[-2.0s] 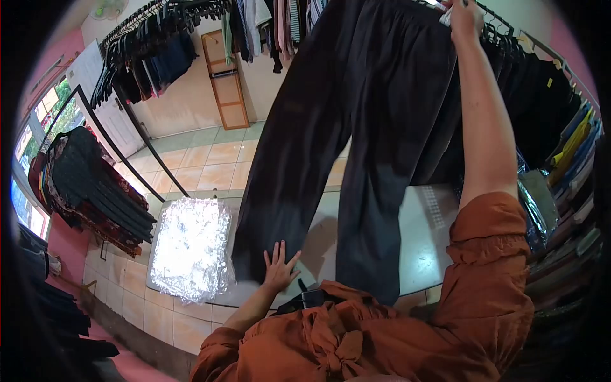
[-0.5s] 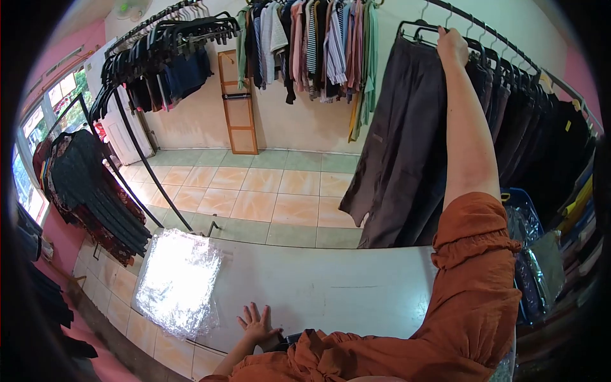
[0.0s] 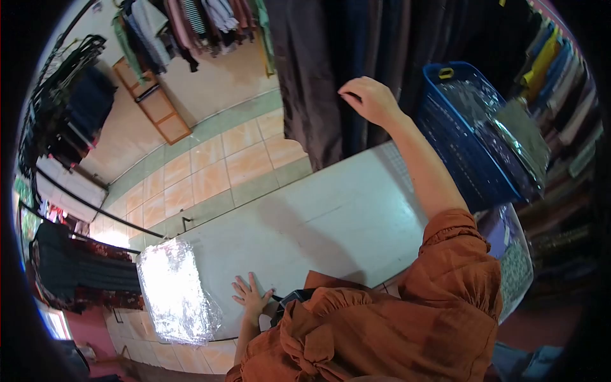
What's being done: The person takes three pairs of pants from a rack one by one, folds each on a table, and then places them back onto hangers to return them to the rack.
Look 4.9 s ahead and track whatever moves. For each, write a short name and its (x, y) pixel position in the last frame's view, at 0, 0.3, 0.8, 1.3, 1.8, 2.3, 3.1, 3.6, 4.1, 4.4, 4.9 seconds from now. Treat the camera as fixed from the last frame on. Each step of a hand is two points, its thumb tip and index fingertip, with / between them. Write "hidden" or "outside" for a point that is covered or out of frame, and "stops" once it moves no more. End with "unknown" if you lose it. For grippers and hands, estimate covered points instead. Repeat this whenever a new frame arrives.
olive green drawstring pants: (520, 136) (520, 136) (522, 135) (467, 141) (308, 242) (310, 241) (284, 257) (316, 237) stops
clear plastic bag: (520, 136) (520, 136) (522, 135) (467, 142) (305, 243) (308, 242) (379, 202) (356, 200) (315, 253) (297, 268) (226, 245)
right hand: (348, 95)/(345, 91) (502, 125)/(507, 120) (517, 146)/(517, 139) (489, 105)/(483, 84) (387, 220)/(377, 205) (365, 222)/(364, 223) (444, 170)/(443, 170) (316, 244)/(304, 232) (283, 294)/(275, 288) (266, 313)/(259, 307) (247, 285)/(234, 277)

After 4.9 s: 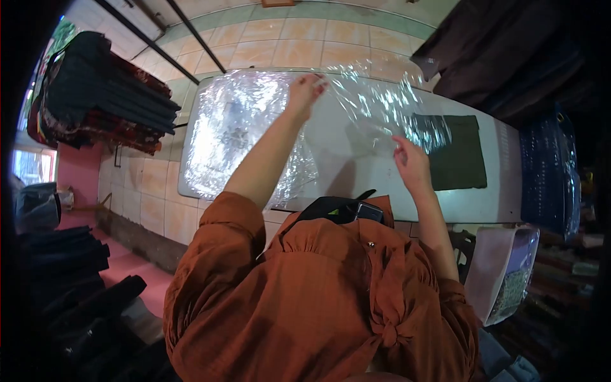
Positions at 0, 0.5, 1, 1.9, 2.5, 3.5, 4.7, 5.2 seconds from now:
olive green drawstring pants: (453, 153) (453, 153) (453, 153) (450, 151) (454, 158) (423, 220) (375, 273) (400, 277)
clear plastic bag: (382, 105) (253, 133) (251, 139) stops
left hand: (316, 77)/(317, 75) (198, 151)/(195, 146) (197, 173)/(194, 166) (251, 172)/(240, 154) (404, 177)/(415, 156) (376, 223)/(374, 218) (356, 286)/(364, 274) (345, 261)/(336, 254)
right hand: (399, 155)/(395, 139) (286, 153)/(285, 150) (284, 184)/(281, 180) (412, 156)/(436, 142) (447, 158)/(440, 161) (452, 226)/(450, 216) (407, 256)/(410, 248) (455, 263)/(459, 256)

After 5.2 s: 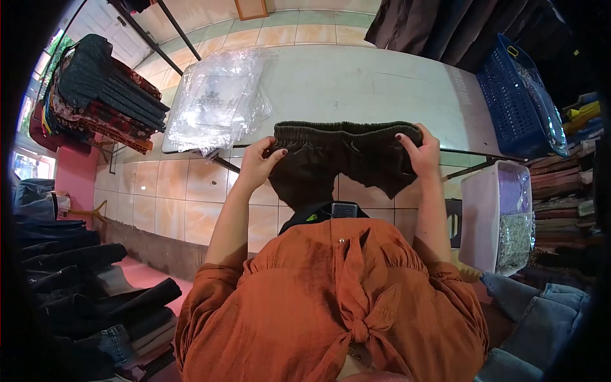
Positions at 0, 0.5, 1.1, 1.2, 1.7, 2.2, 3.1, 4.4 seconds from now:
olive green drawstring pants: (342, 158) (375, 83) (354, 85) (346, 77) stops
black clip hanger: hidden hidden hidden hidden hidden hidden outside (349, 58)
left hand: (285, 152)/(278, 149) (304, 76)/(296, 68) (321, 108)/(319, 90) (320, 108)/(319, 90) (313, 101)/(312, 88) (311, 102)/(310, 90) (310, 103)/(310, 91) (302, 58)/(302, 58)
right hand: (398, 135)/(403, 131) (430, 76)/(436, 75) (365, 98)/(368, 81) (365, 95)/(367, 78) outside unknown

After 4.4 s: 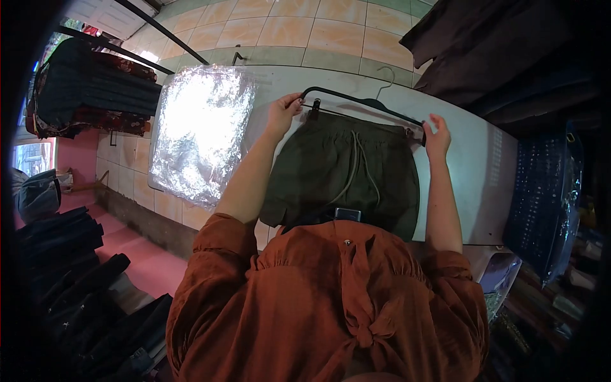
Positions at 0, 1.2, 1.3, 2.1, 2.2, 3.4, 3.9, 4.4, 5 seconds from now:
olive green drawstring pants: (346, 177) (339, 165) (338, 164) (338, 168) (341, 169) (357, 171) (357, 176) (363, 176) (368, 184)
black clip hanger: (368, 105) (376, 108) (374, 108) (358, 101) (358, 101) (371, 102) (367, 105) (369, 111) (354, 115)
left hand: (299, 100)/(301, 95) (311, 124)/(307, 114) (312, 121)/(310, 114) (305, 125)/(299, 118) (303, 128)/(296, 119) (405, 122)/(404, 113) (403, 121)/(403, 113) (406, 130)/(405, 121) (396, 119)/(395, 103)
right hand: (422, 121)/(423, 118) (325, 97)/(330, 90) (323, 97)/(328, 91) (342, 78)/(351, 62) (398, 83)/(410, 76) (395, 141)/(397, 137) (403, 148)/(403, 140) (406, 148)/(413, 142) (406, 128)/(405, 129)

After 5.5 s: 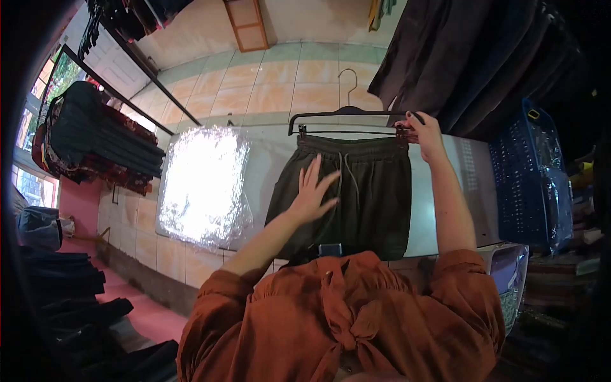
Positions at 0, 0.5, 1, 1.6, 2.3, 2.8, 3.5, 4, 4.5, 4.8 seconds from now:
olive green drawstring pants: (348, 196) (406, 57) (432, 17) (419, 12) (421, 13) (421, 58) stops
blue jeans: hidden hidden hidden hidden (562, 203) (562, 203) (561, 205) (559, 204) (584, 184) (493, 144)
clear plastic bag: hidden hidden hidden hidden (562, 203) (562, 203) (562, 206) (560, 206) (585, 188) (500, 151)
left hand: (336, 200)/(339, 174) (324, 213)/(334, 190) (311, 217)/(312, 194) (304, 225)/(302, 207) (303, 224)/(302, 207) (298, 224)/(299, 207) (296, 222)/(293, 208) (294, 227)/(289, 216) (296, 225)/(291, 213) (346, 191)/(352, 181)

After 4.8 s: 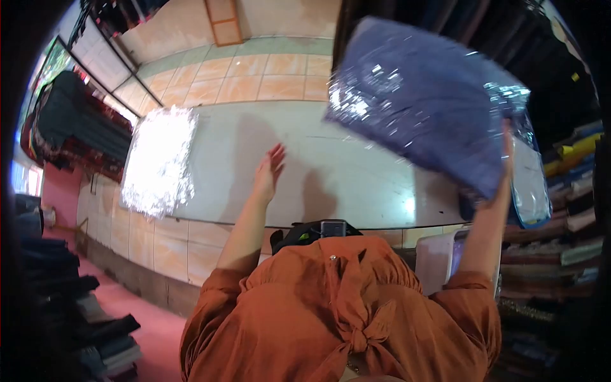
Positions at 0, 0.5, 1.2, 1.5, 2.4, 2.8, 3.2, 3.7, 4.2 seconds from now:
blue jeans: (430, 100) (327, 166) (297, 157) (328, 149) (334, 143) stops
clear plastic bag: (430, 100) (334, 166) (425, 155) (427, 127) (218, 132) (161, 162) (158, 164) (159, 163) (162, 160)
left hand: (268, 152)/(279, 145) (280, 173)/(278, 173) (245, 162)/(242, 165) (286, 166)/(279, 165) (184, 140)/(185, 138) (127, 148)/(131, 141) (135, 194)/(134, 189) (163, 196)/(148, 180) (160, 188)/(152, 173)
right hand: (499, 126)/(484, 121) (386, 162)/(388, 170) (487, 156)/(485, 155) (459, 115)/(466, 102) (254, 159)/(253, 155) (186, 163)/(182, 160) (171, 198)/(167, 194) (181, 179)/(174, 165) (299, 149)/(319, 135)

